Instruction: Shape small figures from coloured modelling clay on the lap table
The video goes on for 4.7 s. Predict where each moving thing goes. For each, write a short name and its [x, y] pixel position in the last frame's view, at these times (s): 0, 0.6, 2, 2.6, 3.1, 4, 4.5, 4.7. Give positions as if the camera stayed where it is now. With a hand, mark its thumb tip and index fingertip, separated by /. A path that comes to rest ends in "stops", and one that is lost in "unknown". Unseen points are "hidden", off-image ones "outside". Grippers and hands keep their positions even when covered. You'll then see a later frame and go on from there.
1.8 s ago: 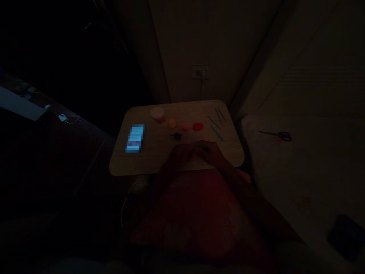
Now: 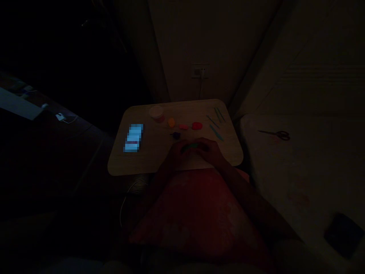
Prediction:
left hand: [194, 148]/[193, 149] [194, 148]/[191, 153] [195, 149]/[193, 151] [194, 148]/[188, 155] [189, 143]/[192, 143] [190, 144]/[192, 139] [188, 144]/[191, 145] [194, 149]/[191, 154]
right hand: [193, 150]/[192, 144] [196, 145]/[198, 145] [193, 147]/[191, 143] [192, 148]/[196, 152] [205, 136]/[201, 138] [198, 143]/[197, 143] [194, 147]/[197, 151] [191, 153]/[196, 156]

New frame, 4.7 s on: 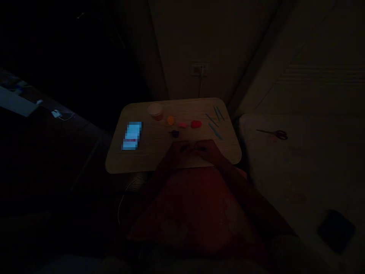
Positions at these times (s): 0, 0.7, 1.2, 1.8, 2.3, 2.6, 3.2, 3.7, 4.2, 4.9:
left hand: [193, 147]/[190, 152] [191, 144]/[189, 152] [192, 146]/[191, 148] [192, 146]/[193, 142] [193, 148]/[193, 147] [193, 147]/[191, 145] [190, 144]/[187, 145] [192, 146]/[187, 147] [190, 144]/[190, 143] [192, 146]/[191, 146]
right hand: [189, 151]/[194, 154] [192, 147]/[191, 144] [193, 146]/[195, 152] [193, 146]/[192, 145] [191, 147]/[193, 149] [192, 146]/[194, 149] [191, 149]/[192, 143] [191, 148]/[194, 149] [194, 144]/[195, 146] [192, 146]/[196, 146]

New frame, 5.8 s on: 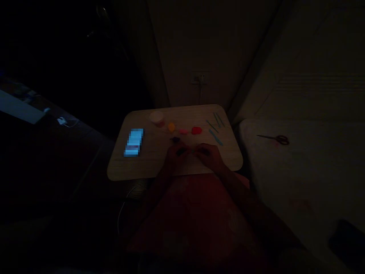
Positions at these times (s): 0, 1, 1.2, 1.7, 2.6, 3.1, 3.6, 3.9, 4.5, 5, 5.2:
left hand: [190, 149]/[189, 150] [192, 151]/[193, 152] [192, 151]/[195, 151] [195, 158]/[198, 153] [193, 156]/[196, 147] [192, 153]/[191, 154] [191, 154]/[190, 153] [189, 151]/[190, 151] stops
right hand: [193, 153]/[194, 152] [192, 152]/[195, 151] [193, 152]/[196, 152] [192, 154]/[193, 150] [192, 152]/[194, 153] [191, 157]/[195, 158] [189, 157]/[188, 154] [193, 151]/[196, 156] [199, 145]/[191, 141] [201, 143]/[194, 139] [198, 146]/[193, 145]

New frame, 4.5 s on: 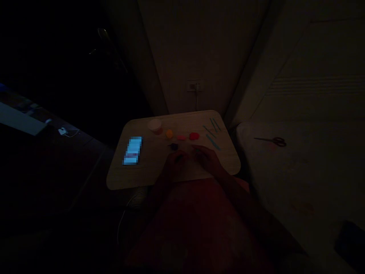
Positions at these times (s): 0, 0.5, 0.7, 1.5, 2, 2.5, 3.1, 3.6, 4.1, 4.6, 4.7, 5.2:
left hand: [188, 156]/[188, 159] [188, 156]/[190, 159] [189, 156]/[189, 159] [189, 157]/[189, 160] [189, 158]/[189, 160] [186, 156]/[189, 157] [188, 157]/[189, 157] [189, 158]/[186, 160] [194, 162]/[186, 162] [192, 162]/[188, 162] stops
right hand: [197, 151]/[190, 147] [199, 149]/[192, 145] [196, 152]/[192, 152] [200, 148]/[194, 149] [195, 153]/[197, 154] [196, 154]/[193, 149] [192, 159]/[192, 156] [191, 159]/[191, 158] [190, 160]/[189, 163] [191, 158]/[189, 161] [192, 156]/[191, 160] [194, 156]/[190, 157]

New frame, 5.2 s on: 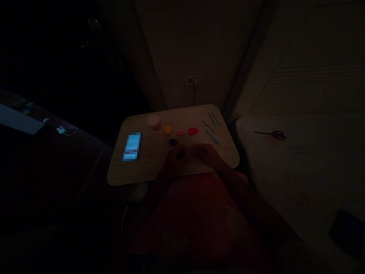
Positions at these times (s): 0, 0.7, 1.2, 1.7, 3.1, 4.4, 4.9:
right hand: [193, 150]/[189, 152] [188, 157]/[189, 156] [189, 154]/[190, 155] [189, 156]/[190, 155] [191, 152]/[194, 155] stops

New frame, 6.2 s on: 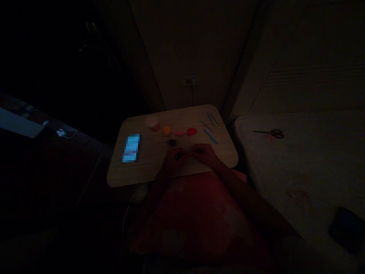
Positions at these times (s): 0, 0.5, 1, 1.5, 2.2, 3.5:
left hand: [187, 156]/[186, 157] [187, 155]/[186, 157] [189, 155]/[186, 158] [189, 156]/[187, 155] [189, 156]/[189, 149] [190, 156]/[191, 152]
right hand: [188, 153]/[189, 154] [189, 153]/[190, 153] [188, 154]/[189, 154] [190, 151]/[190, 153] [187, 151]/[189, 145] [186, 156]/[189, 145]

